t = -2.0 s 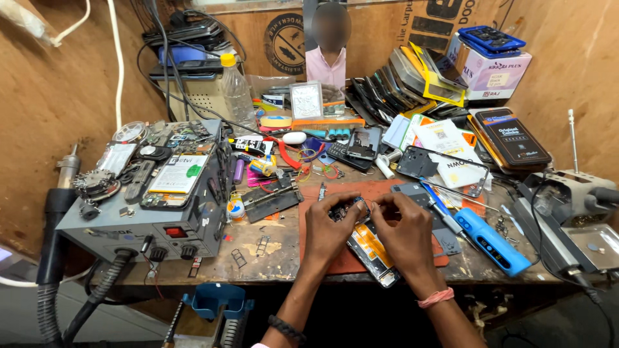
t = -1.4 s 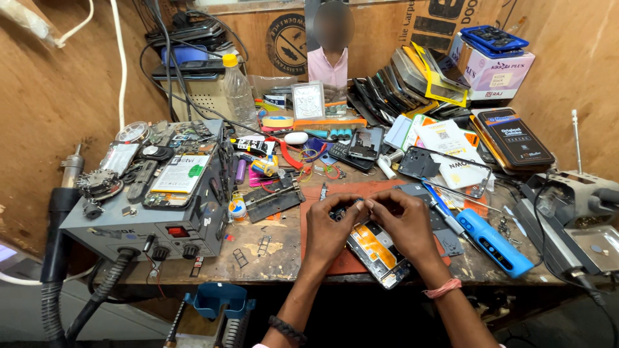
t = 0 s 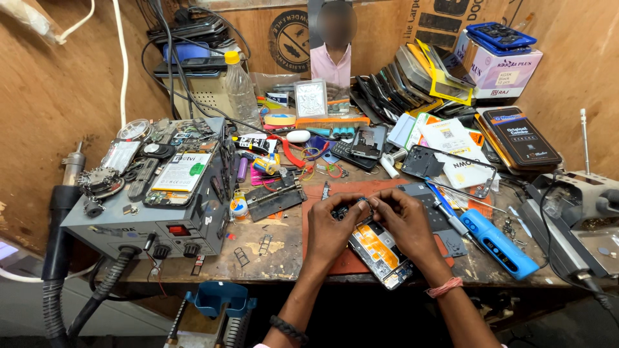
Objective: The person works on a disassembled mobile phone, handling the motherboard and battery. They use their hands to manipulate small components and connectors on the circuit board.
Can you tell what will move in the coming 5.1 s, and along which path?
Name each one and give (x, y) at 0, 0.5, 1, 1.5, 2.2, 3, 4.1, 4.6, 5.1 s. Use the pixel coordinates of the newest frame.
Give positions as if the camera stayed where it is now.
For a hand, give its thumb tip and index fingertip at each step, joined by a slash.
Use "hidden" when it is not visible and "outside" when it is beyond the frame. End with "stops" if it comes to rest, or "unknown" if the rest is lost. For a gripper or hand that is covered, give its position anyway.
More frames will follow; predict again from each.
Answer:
right hand: (373, 202)/(370, 202) (371, 202)/(369, 201) (370, 201)/(371, 200) (370, 200)/(369, 202) (368, 200)/(370, 199) (367, 201)/(367, 200) (393, 172)/(397, 169) (318, 184)/(323, 178) (306, 195)/(308, 192)

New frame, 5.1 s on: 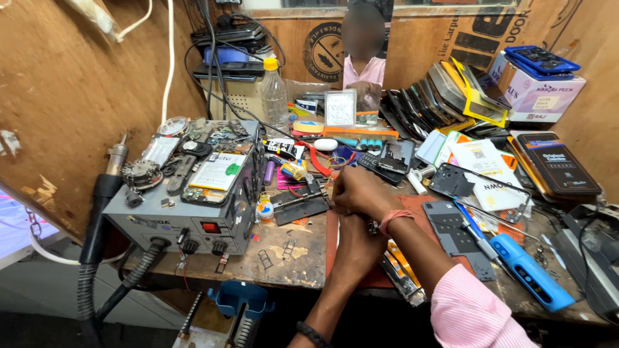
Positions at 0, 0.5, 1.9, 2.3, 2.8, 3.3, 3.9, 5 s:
right hand: (338, 204)/(340, 201) (336, 213)/(340, 206) (423, 223)/(422, 217) (411, 228)/(411, 221) (406, 222)/(403, 225) (408, 216)/(406, 217) (403, 224)/(401, 221) (403, 220)/(402, 219)

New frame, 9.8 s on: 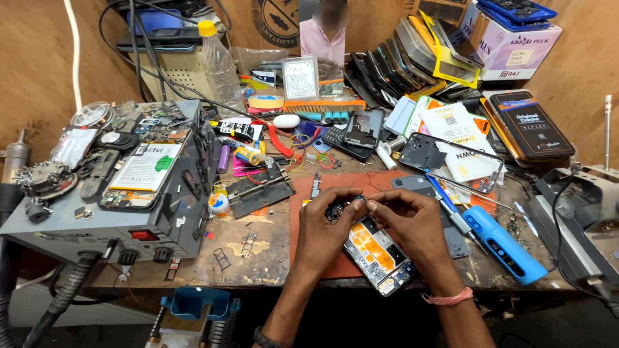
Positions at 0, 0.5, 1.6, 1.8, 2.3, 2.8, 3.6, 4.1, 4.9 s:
left hand: (358, 203)/(358, 192) (362, 204)/(359, 196) (361, 210)/(354, 190) (365, 208)/(359, 191) (357, 214)/(355, 195) (360, 213)/(354, 199) (360, 213)/(355, 191) (357, 211)/(353, 202) (358, 213)/(352, 207)

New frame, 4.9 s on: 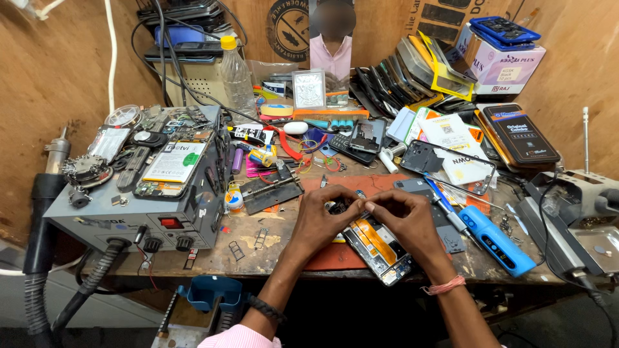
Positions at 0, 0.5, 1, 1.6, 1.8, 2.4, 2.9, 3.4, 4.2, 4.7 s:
left hand: (362, 205)/(357, 200) (364, 206)/(359, 197) (360, 202)/(345, 187) (361, 205)/(357, 194) (361, 204)/(358, 194) (361, 204)/(359, 193) (362, 207)/(359, 196) stops

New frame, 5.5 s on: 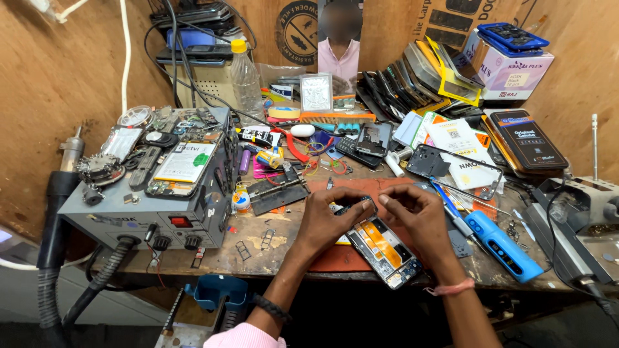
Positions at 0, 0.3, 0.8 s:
left hand: (365, 205)/(363, 194) (372, 199)/(370, 188) (378, 204)/(376, 198)

